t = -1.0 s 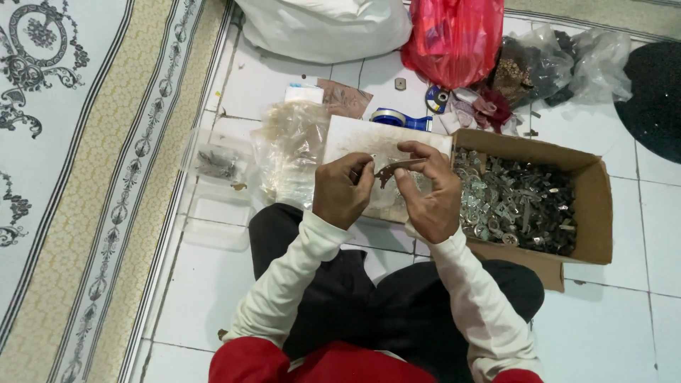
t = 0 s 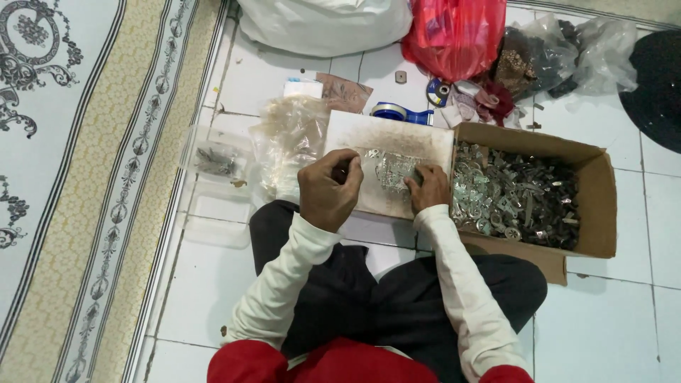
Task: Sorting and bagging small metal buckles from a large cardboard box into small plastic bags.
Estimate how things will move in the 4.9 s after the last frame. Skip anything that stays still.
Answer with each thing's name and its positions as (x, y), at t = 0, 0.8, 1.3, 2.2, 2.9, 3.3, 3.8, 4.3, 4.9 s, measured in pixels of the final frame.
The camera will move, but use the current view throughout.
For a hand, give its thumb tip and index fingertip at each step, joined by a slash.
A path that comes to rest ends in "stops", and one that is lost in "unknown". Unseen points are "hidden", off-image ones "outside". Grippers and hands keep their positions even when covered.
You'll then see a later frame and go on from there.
small metal buckle: hidden hidden hidden hidden (403, 168) (428, 148) (388, 191) (400, 159) hidden
left hand: (354, 160)/(359, 157) (355, 162)/(358, 159) (369, 160)/(372, 159) (355, 158)/(360, 155) (352, 163)/(356, 161) (360, 163)/(363, 162) (376, 166)/(379, 165) (359, 164)/(362, 165) (339, 159)/(342, 158)
right hand: (406, 181)/(416, 169) (423, 166)/(421, 165) (423, 163)/(429, 152) (395, 180)/(408, 162) (408, 177)/(409, 171) (434, 157)/(433, 145) (393, 192)/(391, 174) (412, 160)/(407, 150) (381, 173)/(383, 165)

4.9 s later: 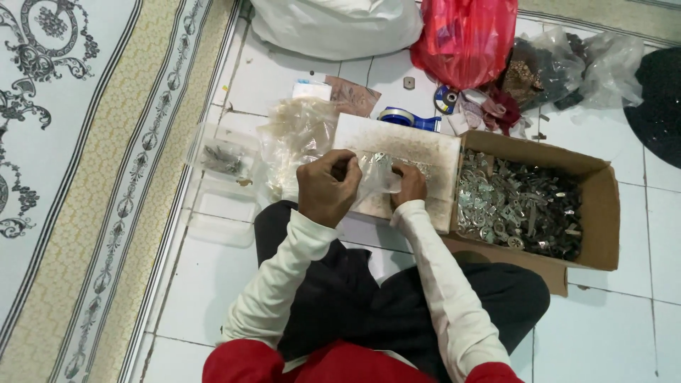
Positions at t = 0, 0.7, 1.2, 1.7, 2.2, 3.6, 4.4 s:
small clear plastic bag: (375, 179) (382, 180) (388, 184) (386, 184) (388, 184) (375, 178) (374, 182)
small metal buckle: (395, 169) (436, 151) (394, 172) (393, 169) (403, 164) hidden hidden
left hand: (352, 161)/(355, 160) (363, 162)/(366, 161) (377, 163)/(381, 163) (375, 166)/(378, 163) (368, 161)/(371, 160) (353, 163)/(356, 163) (351, 165)/(355, 165)
right hand: (388, 177)/(391, 169) (436, 161)/(443, 149) (402, 177)/(403, 169) (399, 174)/(405, 171) (414, 169)/(414, 164) (396, 164)/(401, 161) (394, 170)/(401, 166)

